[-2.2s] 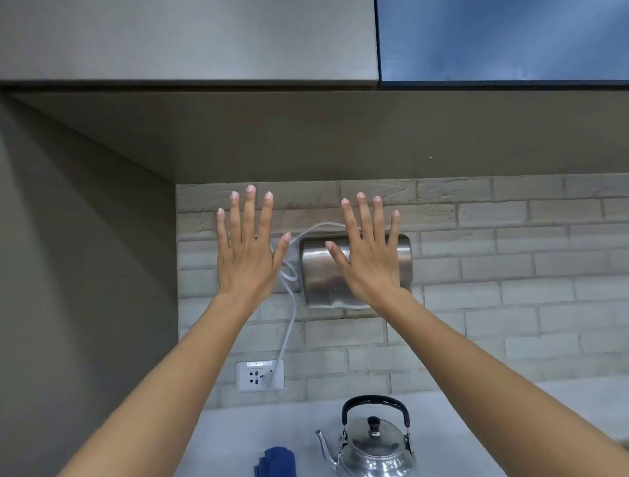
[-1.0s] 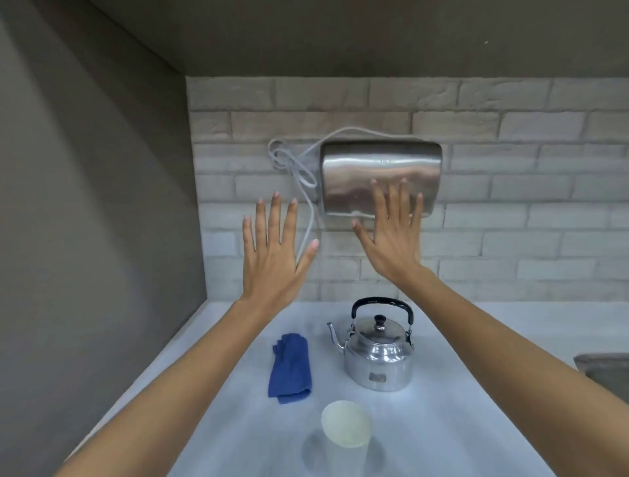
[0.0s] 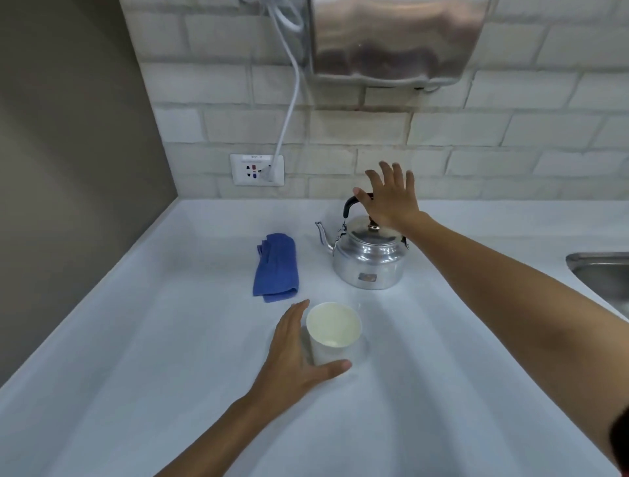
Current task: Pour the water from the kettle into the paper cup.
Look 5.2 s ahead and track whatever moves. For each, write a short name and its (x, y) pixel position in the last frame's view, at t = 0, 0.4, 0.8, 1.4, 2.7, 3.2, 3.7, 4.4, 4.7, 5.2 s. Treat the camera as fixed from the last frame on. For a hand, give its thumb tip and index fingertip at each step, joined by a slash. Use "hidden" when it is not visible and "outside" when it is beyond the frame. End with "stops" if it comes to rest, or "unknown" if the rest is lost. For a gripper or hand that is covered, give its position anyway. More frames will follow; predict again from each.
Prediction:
silver kettle with black handle: (370, 253) (370, 251) (373, 254) (417, 271) (419, 274) (426, 273) (434, 270) (440, 267) stops
white paper cup: (333, 334) (333, 321) stops
left hand: (351, 367)/(310, 297) (357, 347)/(325, 302) (352, 346)/(316, 305) stops
right hand: (358, 189)/(371, 171) (363, 182)/(383, 207) (367, 183)/(387, 204) (392, 189)/(424, 199) (364, 204)/(403, 213) (366, 199)/(406, 208) (371, 196)/(412, 206) (376, 193)/(417, 202) stops

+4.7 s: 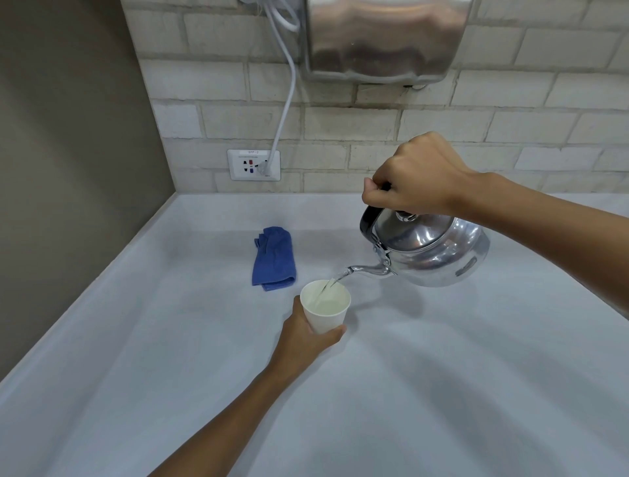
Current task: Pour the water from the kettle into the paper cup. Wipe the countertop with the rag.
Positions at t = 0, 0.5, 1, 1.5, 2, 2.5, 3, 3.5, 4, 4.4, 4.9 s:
silver kettle with black handle: (430, 244) (431, 244) (430, 248) (421, 256) (404, 251) (370, 241) (365, 240) stops
blue rag: (274, 259) (274, 259) (274, 259) (274, 259) (274, 259) (274, 259) (274, 259) (274, 259) (278, 260) (279, 260) (268, 311)
left hand: (346, 327)/(314, 290) (346, 327)/(314, 290) (346, 327)/(314, 291) (347, 327)/(316, 294) (348, 327)/(320, 297) (348, 329)/(321, 297) (347, 328)/(319, 295) (339, 344)/(321, 291) (278, 243)/(282, 228) (284, 246)/(274, 234) (278, 296)/(286, 274)
right hand: (371, 176)/(410, 184) (372, 174)/(411, 184) (375, 177)/(411, 185) (380, 182)/(416, 194) (389, 172)/(413, 182) (368, 176)/(382, 188) (364, 178)/(377, 188) (369, 179)/(377, 174) (371, 308)/(380, 284) stops

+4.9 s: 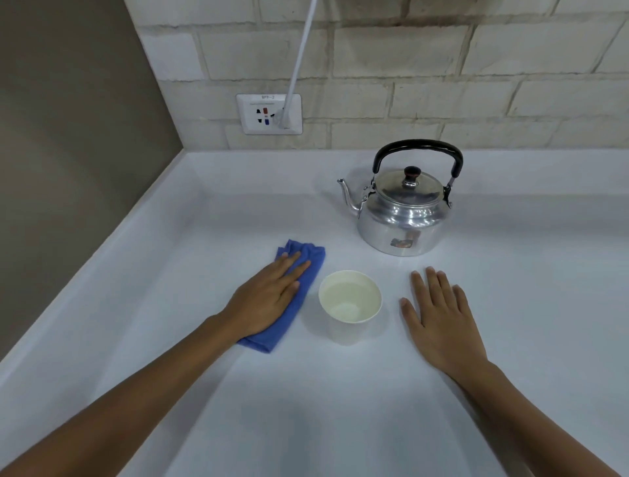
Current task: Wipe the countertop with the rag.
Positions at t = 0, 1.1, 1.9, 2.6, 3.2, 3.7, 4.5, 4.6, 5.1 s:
blue rag: (284, 296) (281, 399) (277, 455) (408, 469) (443, 430) (412, 337) (472, 303) (476, 303) (417, 426)
left hand: (295, 280)/(305, 254) (289, 372)/(284, 331) (275, 416)/(269, 369) (339, 404)/(338, 355) (277, 344)/(260, 310) stops
right hand: (408, 303)/(418, 270) (406, 301)/(418, 273) (405, 302)/(419, 272) (422, 326)/(430, 291) (427, 387)/(429, 341) (382, 311)/(381, 279) (458, 283)/(448, 260) (468, 282)/(462, 262) (388, 390)/(391, 343)

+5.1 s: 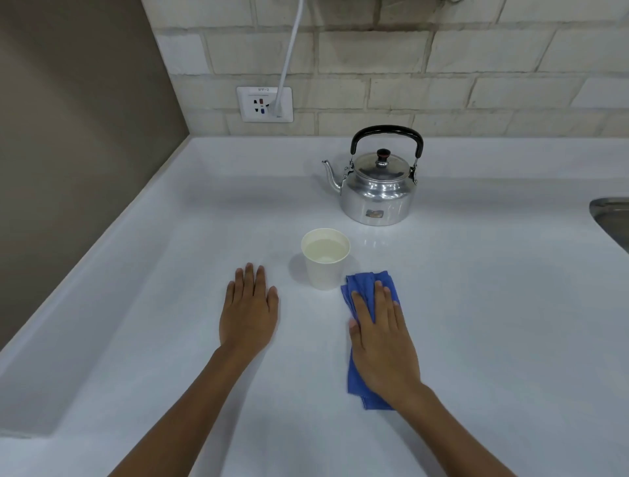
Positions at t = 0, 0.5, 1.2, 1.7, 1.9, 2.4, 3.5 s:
blue rag: (372, 338) (387, 342) (297, 372) (281, 323) (259, 318) (282, 261) (287, 207)
left hand: (270, 287)/(256, 263) (396, 315)/(384, 285) (315, 355)/(307, 325) (295, 303)/(292, 272) (274, 301)/(276, 270) (296, 251)/(301, 231) (300, 200)/(300, 182)
right hand: (353, 317)/(358, 284) (409, 266)/(412, 247) (406, 270)/(409, 249) (406, 271)/(409, 248) (408, 269)/(410, 249) (405, 268)/(407, 245) (406, 267)/(410, 242)

